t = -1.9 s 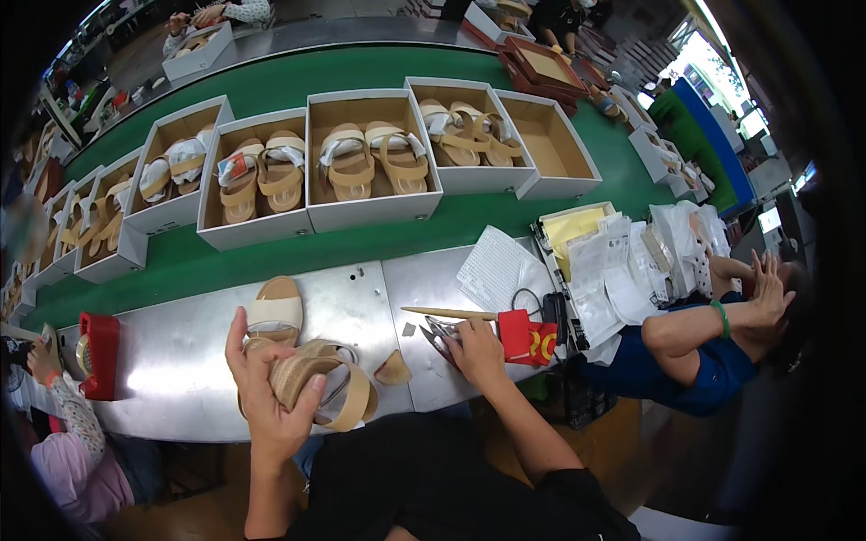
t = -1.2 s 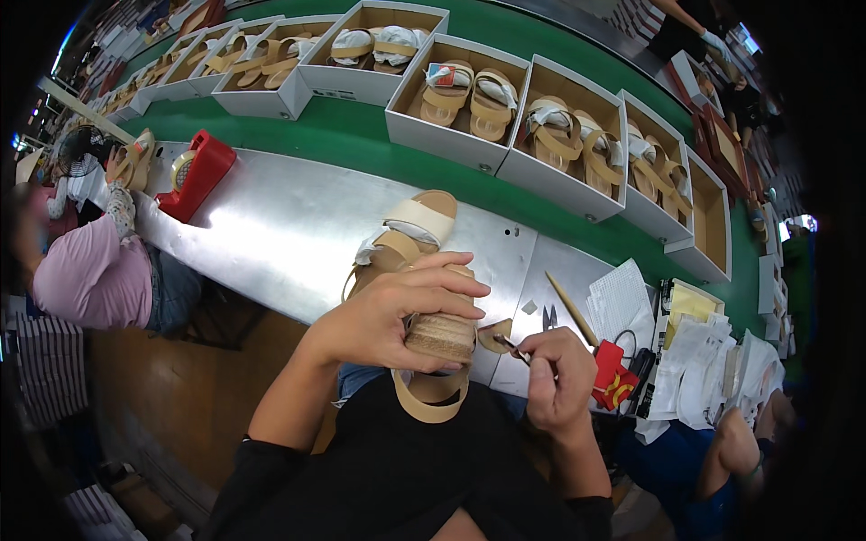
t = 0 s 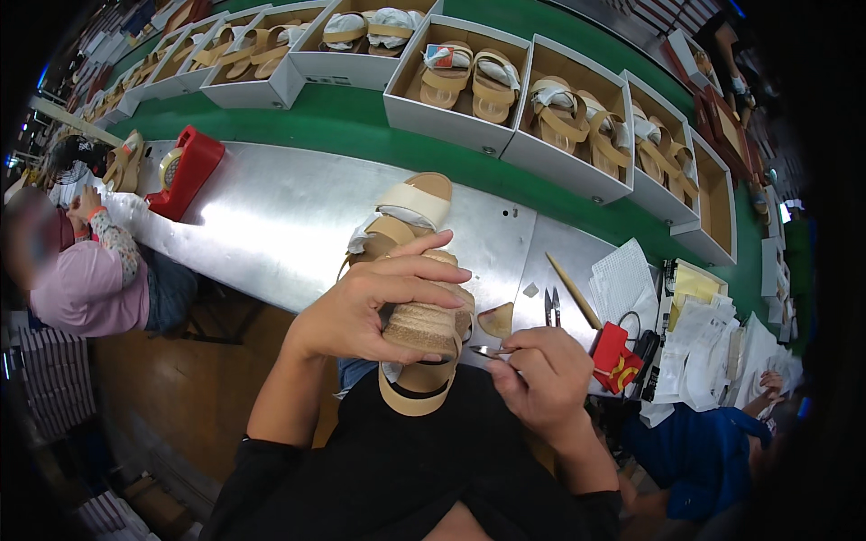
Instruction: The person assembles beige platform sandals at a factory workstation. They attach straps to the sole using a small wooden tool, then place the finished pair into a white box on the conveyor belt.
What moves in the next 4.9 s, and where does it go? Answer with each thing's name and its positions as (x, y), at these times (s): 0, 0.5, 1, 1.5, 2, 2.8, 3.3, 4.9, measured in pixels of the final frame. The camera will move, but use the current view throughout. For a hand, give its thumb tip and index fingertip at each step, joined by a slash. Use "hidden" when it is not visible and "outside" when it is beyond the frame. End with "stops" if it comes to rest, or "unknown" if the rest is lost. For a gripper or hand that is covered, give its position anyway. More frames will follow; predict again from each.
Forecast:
beige wedge sandal (right foot, first pair): (425, 329) (416, 326) (408, 323) (405, 321) (400, 324) (532, 247) (531, 248) (466, 238)
beige wedge sandal (left foot, first pair): (401, 223) (401, 223) (401, 223) (401, 223) (401, 223) (401, 223) (377, 243) (403, 244)
small metal nippers: (489, 353) (473, 343) (466, 336) (453, 334) (516, 307) hidden hidden (518, 322)
right hand: (485, 364)/(515, 365) (462, 352)/(497, 355) (452, 345)/(483, 342) (434, 345)/(472, 342) (508, 316)/(522, 326) (557, 292)/(512, 254) (573, 276)/(506, 240) (513, 266)/(517, 241)

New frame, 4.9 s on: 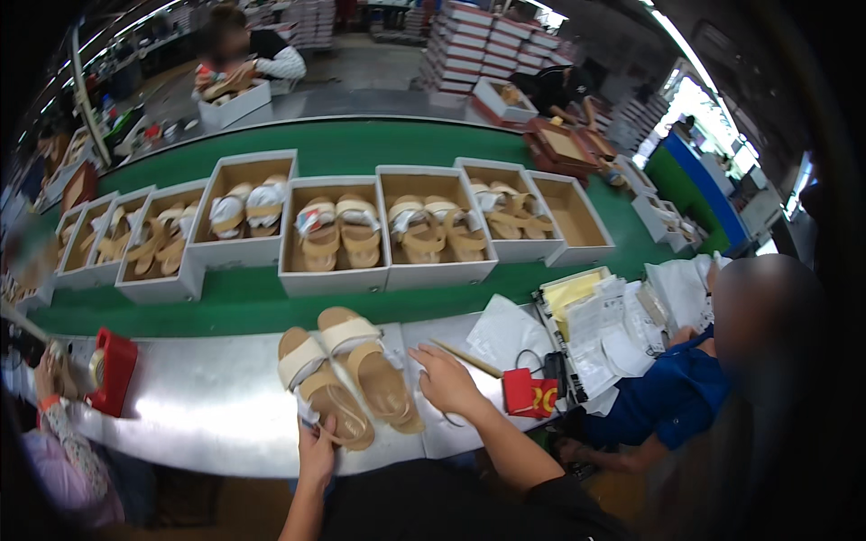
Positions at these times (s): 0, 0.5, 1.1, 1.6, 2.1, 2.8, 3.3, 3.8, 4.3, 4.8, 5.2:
beige wedge sandal (right foot, first pair): (368, 368) (367, 356) (608, 236) (583, 212) stops
beige wedge sandal (left foot, first pair): (322, 388) (325, 380) (575, 234) (561, 208) stops
beige wedge sandal with hang tag (left foot, second pair): (495, 211) (495, 211) (495, 211) (491, 211) (503, 177) (287, 381) (291, 384) (281, 368) (284, 346) (278, 355) (270, 357)
beige wedge sandal (right foot, second pair): (526, 211) (526, 211) (526, 211) (517, 209) (546, 174) (336, 364) (337, 376) (334, 360) (349, 338) (343, 343) (337, 346)
left hand: (329, 417)/(315, 398) (346, 426)/(320, 399) (346, 412)/(332, 389) (340, 413)/(326, 393) (342, 411)/(330, 390) (314, 428)/(296, 407) (297, 410)/(294, 404) (277, 401)/(281, 386) (274, 387)/(283, 369) (270, 397)/(277, 378) (264, 397)/(271, 381)
right hand: (412, 373)/(406, 352) (359, 382)/(353, 367) (602, 246)/(603, 237) (520, 205)/(528, 208) (530, 192)/(537, 205) (321, 408)/(324, 400) (356, 424)/(349, 386) (344, 381)/(342, 375) (368, 364)/(358, 348) (362, 370)/(359, 342) (351, 376)/(366, 339)

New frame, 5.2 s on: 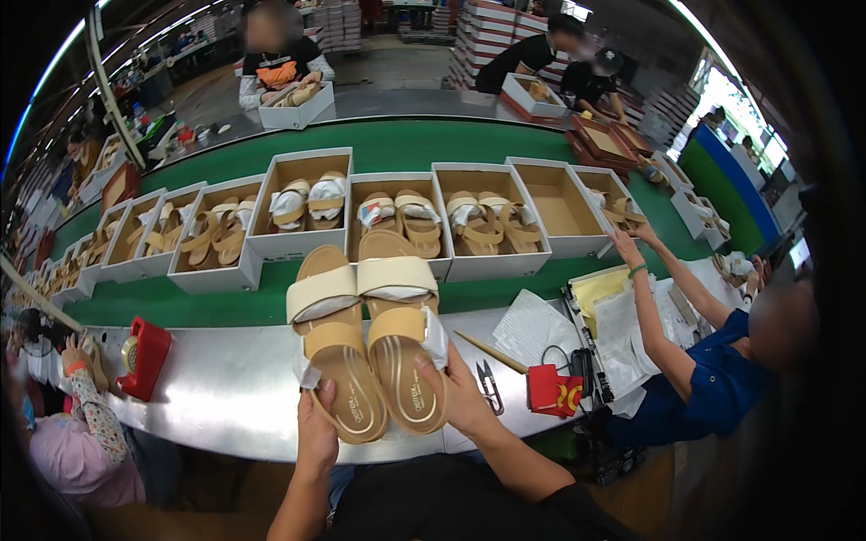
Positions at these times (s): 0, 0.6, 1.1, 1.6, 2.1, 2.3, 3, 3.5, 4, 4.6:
beige wedge sandal with hang tag (left foot, second pair): (334, 344) (345, 344) (336, 346) (335, 346) (328, 348) (330, 347) (317, 383) (315, 380) (290, 373) (283, 390)
beige wedge sandal (right foot, second pair): (402, 331) (413, 330) (404, 330) (403, 331) (401, 333) (408, 330) (420, 360) (415, 359) (411, 343) (386, 387)
left hand: (329, 380)/(336, 365) (337, 380)/(341, 364) (331, 381)/(335, 362) (330, 379)/(334, 362) (320, 382)/(327, 365) (322, 388)/(327, 368) (300, 409)/(325, 382) (287, 405)/(328, 384) (261, 431)/(278, 396) (265, 405)/(257, 368)
right hand: (415, 359)/(427, 327) (419, 363)/(420, 334) (412, 360)/(412, 334) (411, 360)/(411, 333) (412, 361)/(410, 334) (419, 367)/(416, 344) (440, 375)/(398, 368) (427, 373)/(388, 364) (444, 368)/(412, 349) (412, 382)/(405, 347)

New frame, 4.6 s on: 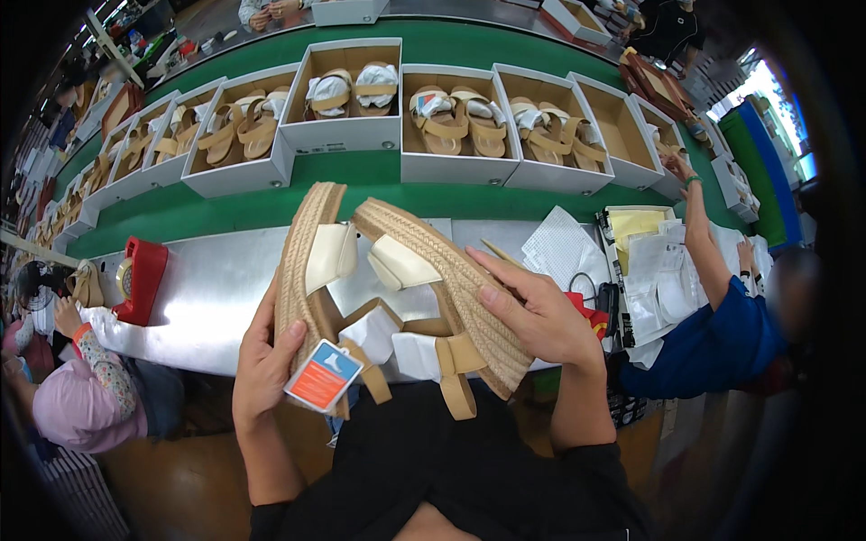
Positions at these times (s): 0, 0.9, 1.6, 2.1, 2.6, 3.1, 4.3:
beige wedge sandal with hang tag (left foot, second pair): (318, 300) (295, 263) (272, 264) (366, 300) (370, 319) (319, 303) (275, 231)
beige wedge sandal (right foot, second pair): (444, 298) (458, 223) (451, 261) (418, 246) (360, 222) (360, 222) (508, 186)
left hand: (298, 320)/(286, 274) (281, 288)/(256, 255) (248, 286)/(230, 249) (352, 332)/(330, 262) (353, 345)/(339, 282) (291, 328)/(283, 291) (247, 275)/(257, 238)
right hand: (483, 294)/(472, 252) (500, 264)/(504, 219) (467, 278)/(447, 276) (390, 322)/(393, 308) (377, 329)/(381, 320) (460, 255)/(466, 244) (547, 238)/(555, 210)

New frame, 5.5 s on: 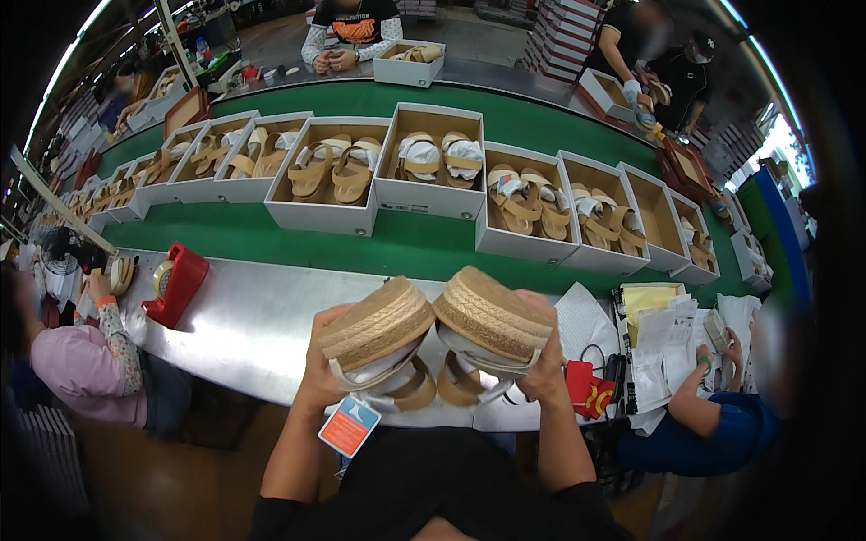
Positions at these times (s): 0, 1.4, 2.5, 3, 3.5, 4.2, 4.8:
beige wedge sandal with hang tag (left foot, second pair): (379, 341) (344, 326) (397, 321) (389, 345) (385, 344) (381, 343) (374, 343)
beige wedge sandal (right foot, second pair): (491, 329) (440, 308) stops
tan wedge-shaped rubbing block: (468, 388) (468, 388) (439, 338) (425, 297) (424, 332) (429, 349) (420, 364)
left hand: (387, 372)/(359, 310) (322, 363)/(298, 325) (416, 340)/(396, 279) (430, 374)/(407, 321) (419, 382)/(405, 338) (413, 386)/(396, 340) (406, 387)/(388, 342)
right hand: (486, 357)/(515, 300) (522, 361)/(526, 356) (428, 335)/(447, 316) (421, 298)/(431, 284) (421, 336)/(426, 327) (422, 354)/(427, 344) (413, 363)/(417, 355)

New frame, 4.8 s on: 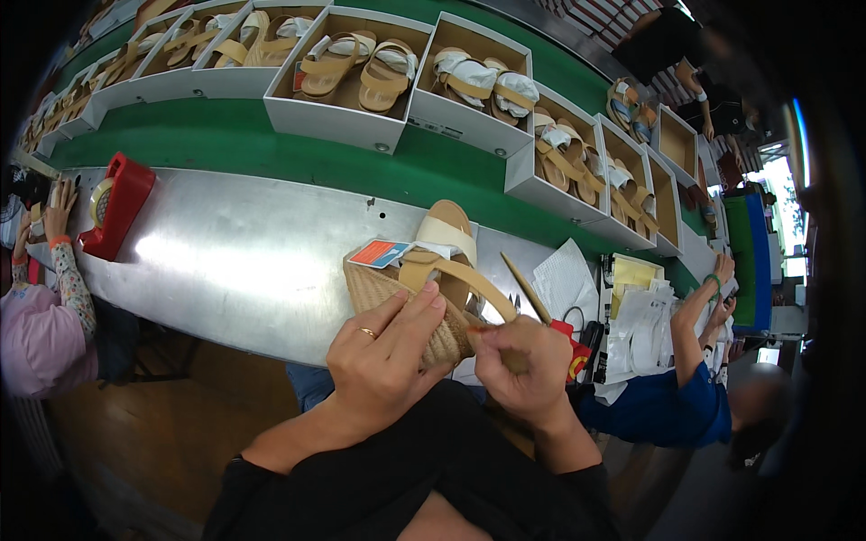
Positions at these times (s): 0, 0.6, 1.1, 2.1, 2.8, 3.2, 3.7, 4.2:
beige wedge sandal with hang tag (left foot, second pair): (409, 298) (402, 306) (393, 293) (387, 277) (385, 275) (380, 271) (377, 273) (370, 270)
tan wedge-shaped rubbing block: (503, 349) (500, 348) (501, 368) (469, 323) (481, 336) (458, 306) (467, 315) (458, 324)
left hand: (439, 350)/(437, 303) (439, 360)/(434, 326) (423, 352)/(422, 294) (420, 333)/(424, 277) (414, 337)/(415, 283) (410, 331)/(416, 276) (408, 338)/(411, 285) (400, 330)/(400, 277)
right hand: (468, 332)/(481, 327) (468, 331)/(479, 323) (463, 357)/(480, 348) (446, 317)/(451, 305) (448, 320)/(461, 313) (433, 300)/(441, 292) (435, 301)/(442, 294) (432, 311)/(444, 294)

